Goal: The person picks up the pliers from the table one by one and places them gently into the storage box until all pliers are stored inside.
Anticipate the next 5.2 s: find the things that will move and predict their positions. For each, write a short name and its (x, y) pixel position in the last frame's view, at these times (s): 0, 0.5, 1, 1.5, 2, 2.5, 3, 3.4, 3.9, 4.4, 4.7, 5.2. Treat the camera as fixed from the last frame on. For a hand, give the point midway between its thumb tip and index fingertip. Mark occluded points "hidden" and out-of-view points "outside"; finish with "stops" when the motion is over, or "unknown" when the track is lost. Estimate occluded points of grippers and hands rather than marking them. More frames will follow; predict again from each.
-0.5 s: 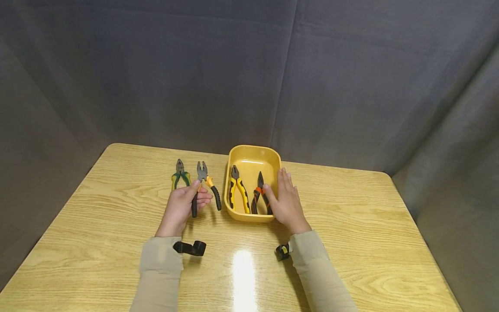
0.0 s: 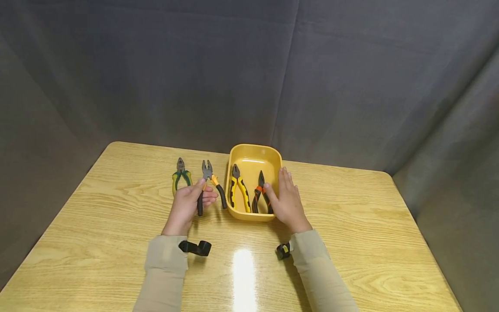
black and orange combination pliers: (210, 179) (215, 180) (217, 181) (221, 181) (225, 182) (229, 181) (235, 178) (240, 175) (243, 173) (245, 170) (247, 169) (248, 168)
left hand: (212, 183) (217, 184) (220, 185) (224, 186) (227, 186) (231, 186) (236, 181) (240, 179) (244, 176) (246, 172) (248, 171) (250, 170)

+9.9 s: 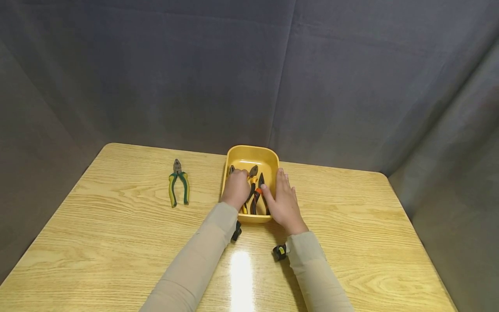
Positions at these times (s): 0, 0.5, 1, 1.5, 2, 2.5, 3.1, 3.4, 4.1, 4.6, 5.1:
left hand: (248, 176) (250, 177) (252, 176) (254, 174) (254, 172) (253, 169) (249, 167) (247, 164) (232, 161) (211, 163) (197, 165)

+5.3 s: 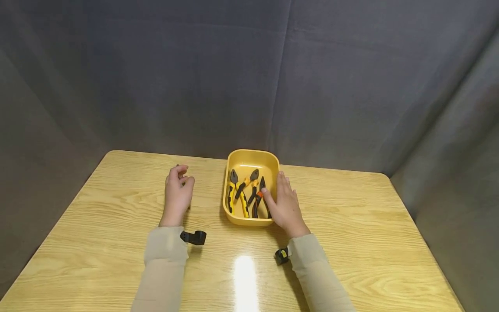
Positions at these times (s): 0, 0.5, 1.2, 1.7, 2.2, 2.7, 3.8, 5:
left hand: (194, 170) (188, 176) (177, 182) (177, 186) (177, 189) (179, 190) (179, 191) (183, 191)

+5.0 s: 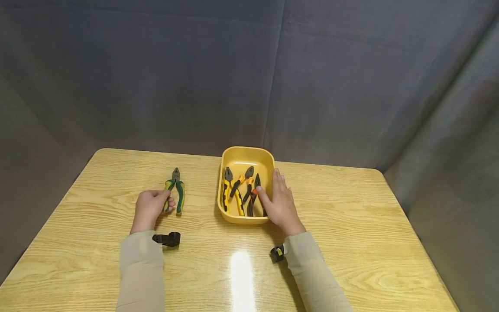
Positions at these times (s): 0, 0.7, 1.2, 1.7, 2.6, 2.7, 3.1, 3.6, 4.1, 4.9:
green and yellow pliers: (175, 184) (178, 185) (178, 184) (178, 183) (182, 177) (182, 176) (183, 174) (187, 172) (191, 170) (196, 168)
left hand: (176, 190) (180, 192) (181, 192) (181, 191) (185, 186) (185, 186) (186, 184) (190, 181) (194, 180) (198, 179)

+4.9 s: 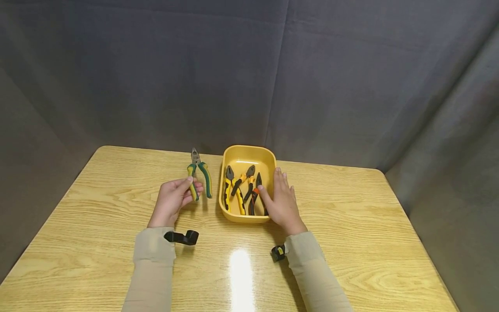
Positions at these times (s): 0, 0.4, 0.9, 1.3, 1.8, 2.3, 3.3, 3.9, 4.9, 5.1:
green and yellow pliers: (197, 166) (200, 167) (207, 168) (213, 170) (220, 169) (227, 168) (241, 167) (246, 168) (249, 171) (249, 172)
left hand: (200, 178) (202, 178) (208, 179) (214, 180) (220, 179) (228, 178) (242, 177) (246, 176) (250, 178) (250, 178)

